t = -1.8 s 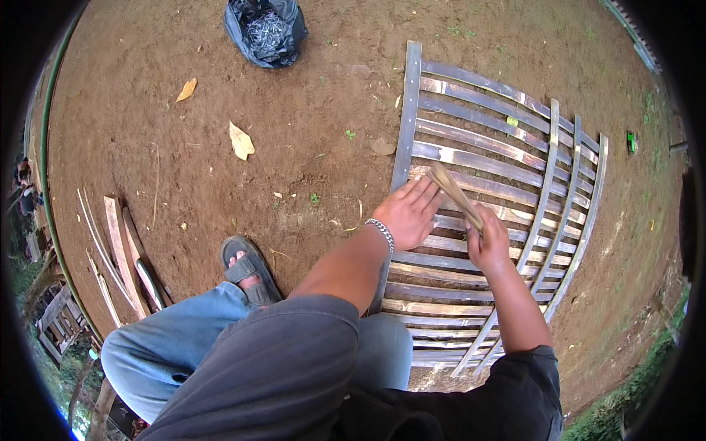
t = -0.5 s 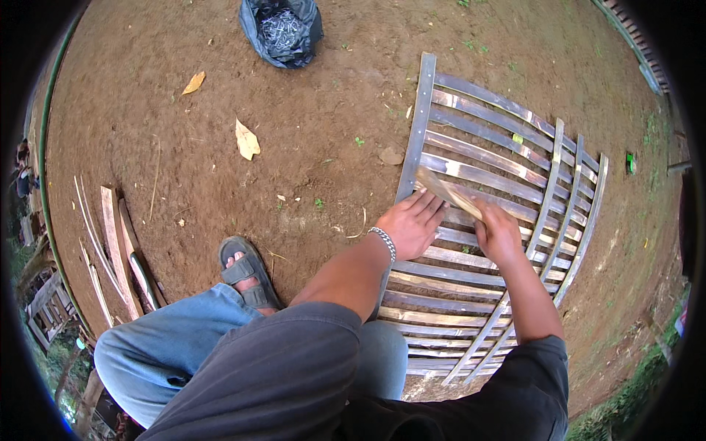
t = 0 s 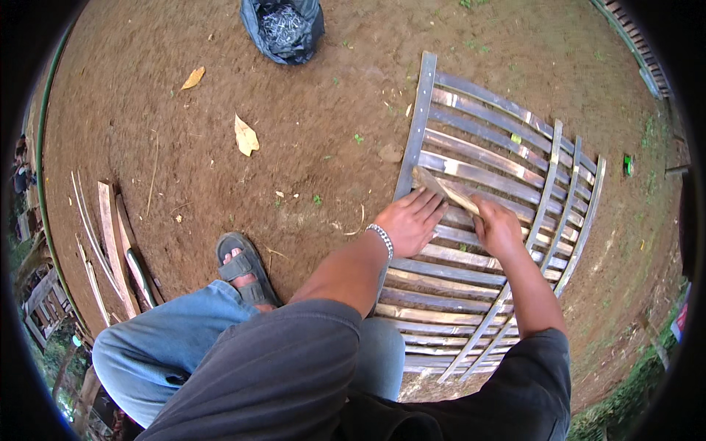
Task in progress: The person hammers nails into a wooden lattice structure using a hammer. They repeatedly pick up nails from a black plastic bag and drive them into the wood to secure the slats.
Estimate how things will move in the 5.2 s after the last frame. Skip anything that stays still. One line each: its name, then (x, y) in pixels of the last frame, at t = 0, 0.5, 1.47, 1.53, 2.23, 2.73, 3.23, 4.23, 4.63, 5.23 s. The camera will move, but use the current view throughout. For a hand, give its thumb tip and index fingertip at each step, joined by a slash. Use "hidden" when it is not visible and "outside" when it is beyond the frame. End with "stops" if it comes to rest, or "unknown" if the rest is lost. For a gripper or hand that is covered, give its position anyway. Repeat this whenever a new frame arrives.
wooden-handled hammer: (446, 192) (469, 217) (465, 184) (464, 185) (474, 183) (429, 281) (384, 229) (382, 229) (427, 240) (400, 241)
left hand: (432, 235)/(440, 209) (430, 239)/(439, 214) (433, 237)/(446, 220) (432, 236)/(445, 220) (435, 242)/(446, 216) (395, 269)/(418, 234) (372, 266)/(391, 238) (364, 272)/(381, 244) (369, 276)/(390, 245) (381, 231)/(419, 236)
right hand: (478, 226)/(475, 204) (493, 235)/(490, 216) (492, 174)/(490, 169) (491, 175)/(489, 170) (489, 212)/(489, 195) (406, 287)/(409, 283) (372, 238)/(383, 231) (368, 233)/(374, 233) (398, 247)/(403, 244) (386, 240)/(386, 238)

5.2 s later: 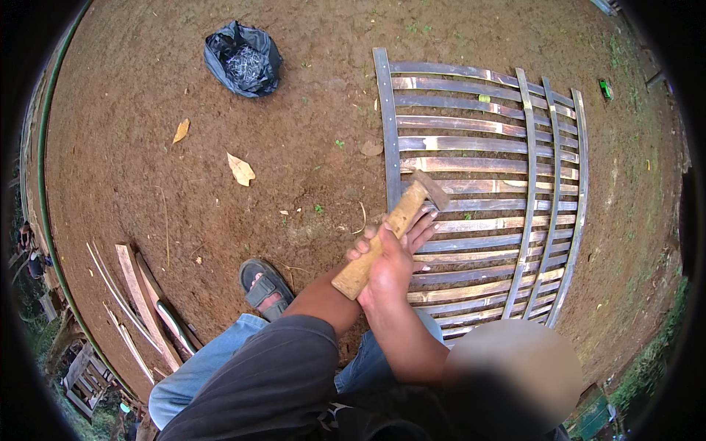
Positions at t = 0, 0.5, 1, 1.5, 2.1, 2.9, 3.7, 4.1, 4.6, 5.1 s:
wooden-handled hammer: (397, 220) (438, 205) (452, 207) (430, 179) (468, 205) (280, 256) (463, 294) (453, 284) (352, 318) (403, 308)
black plastic bag of nails: (243, 61) (243, 61) (243, 61) (243, 61) (243, 61) (243, 61) (243, 61) (243, 61) (243, 61) (230, 66)
left hand: (386, 223)/(422, 216) (416, 260)/(432, 224) (423, 261)/(432, 224) (423, 260)/(432, 225) (423, 261)/(433, 224) (331, 235)/(332, 199) (508, 315)/(508, 245) (417, 261)/(443, 279) (276, 205)/(275, 212) (198, 52)/(195, 46)
right hand: (384, 223)/(384, 221) (418, 230)/(425, 216) (445, 222)/(446, 205) (444, 214)/(444, 193) (457, 237)/(468, 222) (308, 343)/(329, 300) (469, 350)/(510, 310) (418, 286)/(420, 270) (326, 322)/(322, 306) (378, 314)/(383, 293)

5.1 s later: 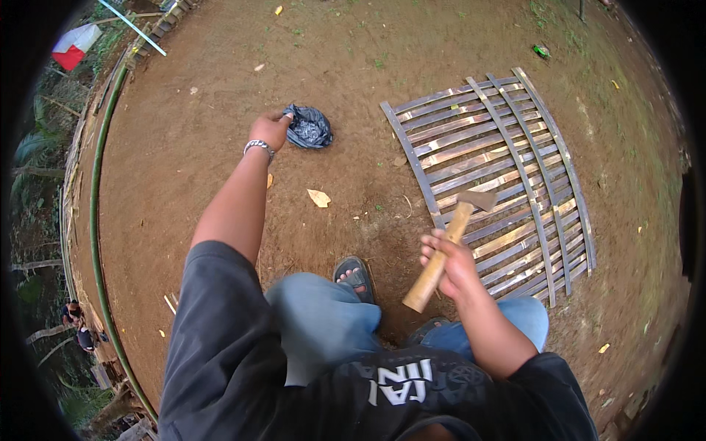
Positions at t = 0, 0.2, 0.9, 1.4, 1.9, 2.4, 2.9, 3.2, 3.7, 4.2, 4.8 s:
wooden-handled hammer: (451, 236) (482, 275) (464, 295) (462, 300) (461, 302) (460, 300) (460, 231) (461, 233) (458, 199) (457, 180) (454, 181)
black plastic bag of nails: (307, 127) (305, 124) (337, 168) stops
left hand: (294, 115)/(284, 115) (321, 139)/(309, 128) (347, 194)/(343, 187) (338, 172)/(337, 169) (340, 173)/(338, 171) (333, 163)/(331, 164) (413, 214)/(417, 208) (425, 219)/(428, 214) stops
right hand: (436, 241)/(436, 233) (465, 285)/(469, 278) (450, 309)/(452, 300) (448, 313)/(450, 303) (448, 317)/(450, 306) (448, 312)/(450, 304) (446, 236)/(451, 237) (446, 235)/(450, 237) (444, 203)/(449, 204) (440, 182)/(445, 182) (439, 189)/(447, 186)

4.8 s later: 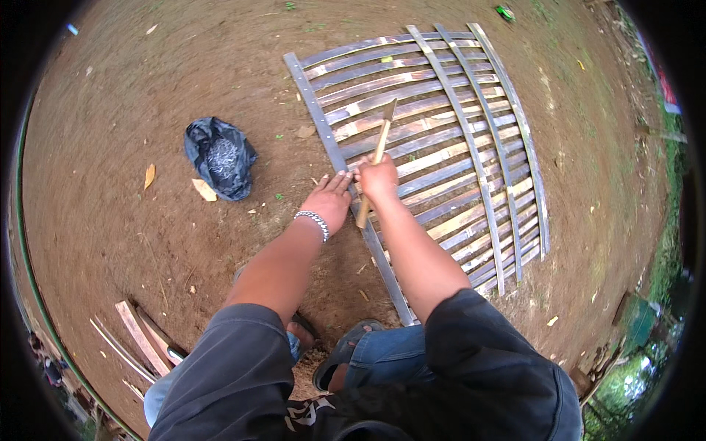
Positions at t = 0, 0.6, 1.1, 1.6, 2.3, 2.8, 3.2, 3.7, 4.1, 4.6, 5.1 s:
wooden-handled hammer: (378, 153) (383, 182) (384, 181) (383, 181) (383, 180) (382, 181) (387, 186) (382, 181) (371, 173) (370, 168) (373, 173)
small metal nail: hidden hidden (341, 180) (335, 158) stops
left hand: (344, 203)/(345, 194) (344, 200)/(347, 190) (342, 179)/(341, 177) (336, 162)/(333, 158) (338, 162)/(334, 160) (338, 163)/(334, 162) (340, 161)/(336, 162) stops
right hand: (358, 163)/(370, 159) (356, 201)/(385, 190) (356, 202)/(387, 190) (358, 203)/(387, 191) (363, 203)/(386, 195) (363, 205)/(384, 195) (373, 207)/(385, 195) (385, 201)/(387, 179) (383, 193)/(379, 172) stops

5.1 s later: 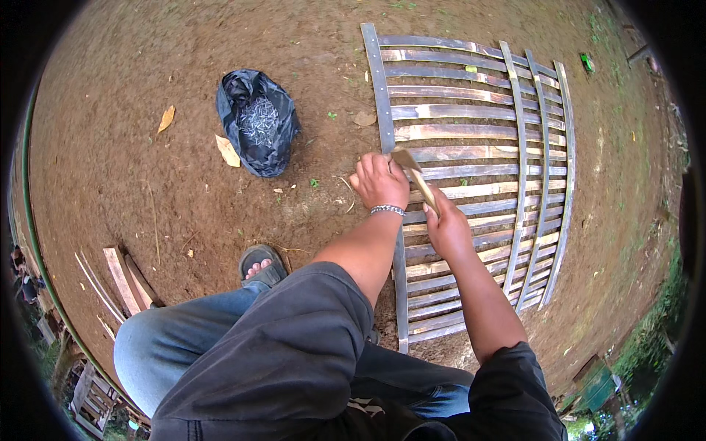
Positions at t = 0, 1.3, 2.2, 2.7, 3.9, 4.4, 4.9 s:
wooden-handled hammer: (422, 186) (435, 214) (440, 170) (453, 188) (425, 171) (428, 176) (419, 168)
left hand: (393, 164)/(388, 159) (385, 181)/(372, 163) (385, 172)/(372, 157) (384, 172)/(373, 156) (392, 177)/(393, 154) (397, 172)/(390, 150) (400, 171)/(389, 151)
right hand: (429, 209)/(432, 186) (401, 239)/(440, 212) (441, 190)/(441, 165) (451, 206)/(453, 183) (437, 199)/(438, 172) (437, 206)/(439, 179) (436, 196)/(433, 170)

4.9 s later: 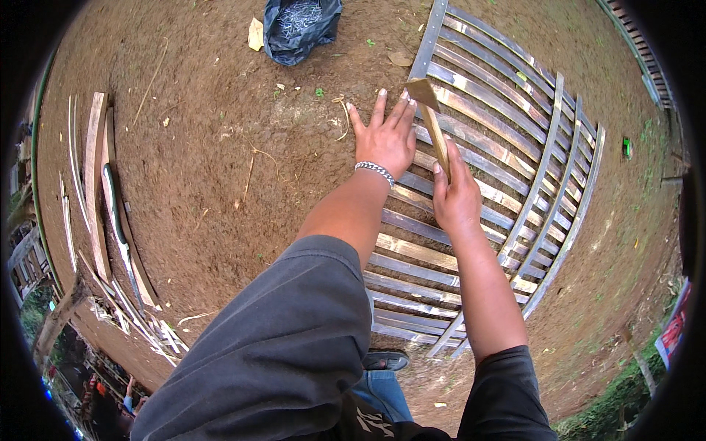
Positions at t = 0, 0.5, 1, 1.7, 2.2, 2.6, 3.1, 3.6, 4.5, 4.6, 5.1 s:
wooden-handled hammer: (434, 129) (441, 125) (434, 126) (441, 124) (448, 124) (462, 122) (437, 129) (461, 151) (451, 133) (433, 125) (442, 127)
right hand: (437, 167)/(447, 137) (451, 164)/(456, 132) (450, 168)/(454, 136) (451, 165)/(458, 133) (452, 168)/(461, 136) (456, 160)/(469, 129) (447, 166)/(454, 137) (444, 174)/(453, 147) (443, 164)/(450, 138) (445, 162)/(453, 137) (447, 167)/(455, 146)

